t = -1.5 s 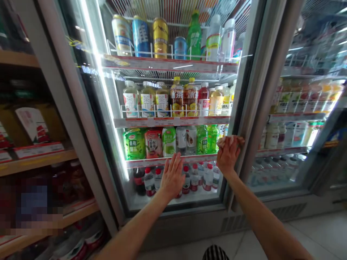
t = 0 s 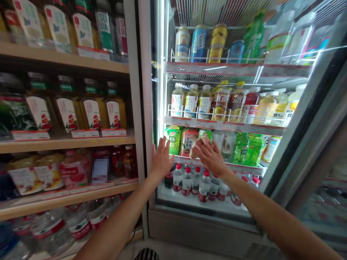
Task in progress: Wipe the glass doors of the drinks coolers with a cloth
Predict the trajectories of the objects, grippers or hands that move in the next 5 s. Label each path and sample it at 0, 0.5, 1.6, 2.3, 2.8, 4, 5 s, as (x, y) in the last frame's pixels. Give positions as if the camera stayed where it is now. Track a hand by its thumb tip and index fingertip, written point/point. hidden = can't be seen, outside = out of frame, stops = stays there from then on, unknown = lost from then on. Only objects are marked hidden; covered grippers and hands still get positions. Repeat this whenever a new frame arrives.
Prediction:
beige wiping cloth: (200, 147) (176, 120) (163, 93) (203, 102) (220, 115) (247, 87) (170, 73)
left hand: (173, 154)/(171, 140) (154, 157)/(152, 143) (155, 125)/(149, 108) (180, 112)/(176, 96) (192, 120)/(185, 102) (179, 106)/(171, 90) (149, 104)/(142, 86)
right hand: (200, 152)/(193, 143) (174, 138)/(168, 127) (163, 110)/(154, 101) (207, 112)/(203, 98) (222, 125)/(220, 112) (240, 99)/(243, 83) (168, 86)/(161, 71)

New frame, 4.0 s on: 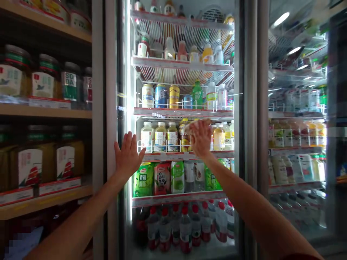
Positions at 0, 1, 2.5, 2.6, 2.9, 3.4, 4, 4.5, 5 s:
beige wiping cloth: (196, 128) (134, 120) (191, 148) (202, 139) (216, 141) (235, 150) (230, 199) (204, 199) (190, 176)
left hand: (144, 147)/(135, 134) (112, 150)/(105, 134) (170, 165)/(168, 150) (175, 165)/(173, 150) (182, 167)/(180, 152) (197, 179)/(196, 163) (196, 210)/(194, 192) (184, 215)/(182, 196) (166, 217)/(165, 198)
right hand: (194, 136)/(193, 125) (133, 131)/(125, 120) (189, 159)/(185, 148) (197, 152)/(196, 140) (210, 155)/(209, 143) (228, 162)/(230, 150) (225, 198)/(223, 186) (208, 205)/(199, 197) (189, 198)/(181, 189)

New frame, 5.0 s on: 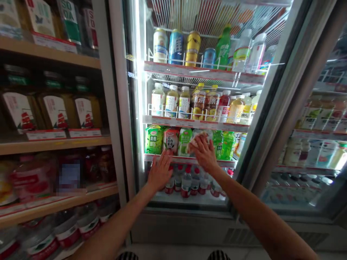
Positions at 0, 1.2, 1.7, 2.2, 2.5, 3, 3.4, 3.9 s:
beige wiping cloth: (198, 143) (148, 142) (145, 163) (174, 168) (188, 178) (206, 167) (233, 163) (247, 162)
left hand: (172, 171)/(172, 157) (136, 165)/(135, 152) (128, 171)/(128, 158) (146, 180)/(147, 167) (164, 186)/(165, 172) (188, 188)/(188, 174) (199, 186)/(200, 172) (201, 183)/(200, 169)
right hand: (194, 160)/(188, 152) (149, 155)/(141, 147) (146, 172)/(137, 168) (176, 175)/(168, 170) (190, 181)/(182, 176) (205, 178)/(200, 170) (225, 173)/(225, 163) (237, 171)/(243, 162)

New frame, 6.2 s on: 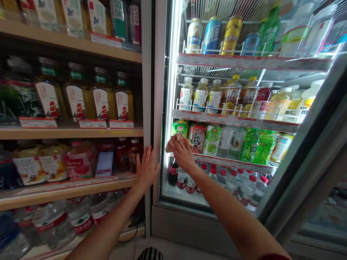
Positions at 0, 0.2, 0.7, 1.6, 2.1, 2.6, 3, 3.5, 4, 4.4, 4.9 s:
beige wiping cloth: (175, 142) (166, 148) (170, 124) (216, 124) (231, 139) (313, 128) (324, 125) (311, 108) (253, 99) (221, 94) (188, 93)
left hand: (158, 163)/(155, 149) (153, 161)/(150, 147) (155, 150)/(152, 135) (186, 136)/(185, 121) (201, 136)/(200, 121) (202, 135)/(202, 119) (203, 135)/(202, 119) (202, 123)/(198, 107) (194, 116)/(191, 100) (182, 110)/(177, 95) (166, 109)/(162, 92)
right hand: (174, 155)/(167, 146) (166, 154)/(159, 147) (168, 138)/(160, 129) (213, 135)/(208, 124) (230, 143)/(226, 132) (286, 136)/(297, 123) (292, 130)/(304, 118) (283, 118)/(295, 103) (248, 111)/(250, 97) (228, 102)/(228, 87) (190, 101)/(184, 87)

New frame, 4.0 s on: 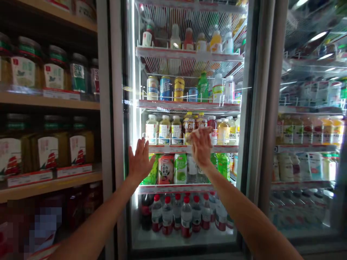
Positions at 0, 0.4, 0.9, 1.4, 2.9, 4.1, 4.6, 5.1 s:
beige wiping cloth: (197, 135) (173, 133) (145, 134) (125, 122) (241, 120) (166, 117) (149, 108) (147, 114)
left hand: (153, 154)/(149, 140) (141, 149)/(135, 136) (125, 151)/(120, 136) (112, 143)/(105, 128) (166, 135)/(159, 122) (170, 124)/(167, 116) (163, 115)/(159, 109) (159, 119)/(154, 112)
right hand: (196, 144)/(195, 134) (180, 139)/(176, 128) (148, 140)/(140, 130) (130, 129)/(120, 122) (229, 127)/(232, 115) (212, 143)/(216, 130) (212, 144)/(214, 132) (213, 144)/(214, 133)

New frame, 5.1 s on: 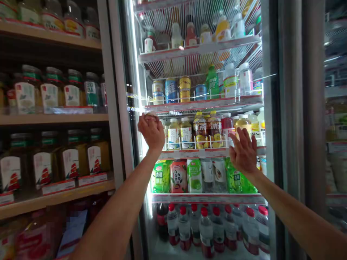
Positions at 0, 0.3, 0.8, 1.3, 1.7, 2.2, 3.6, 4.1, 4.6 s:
beige wiping cloth: (151, 120) (161, 119) (170, 134) (178, 138) (184, 142) (174, 146) (147, 170) (147, 170) hidden
left hand: (164, 123)/(158, 116) (173, 126)/(169, 117) (176, 143)/(177, 134) unknown
right hand: (230, 147)/(230, 133) (231, 147)/(230, 133) (231, 147)/(231, 133) (231, 147)/(231, 133) (231, 147)/(231, 133) (231, 147)/(231, 133) (224, 160)/(226, 146) stops

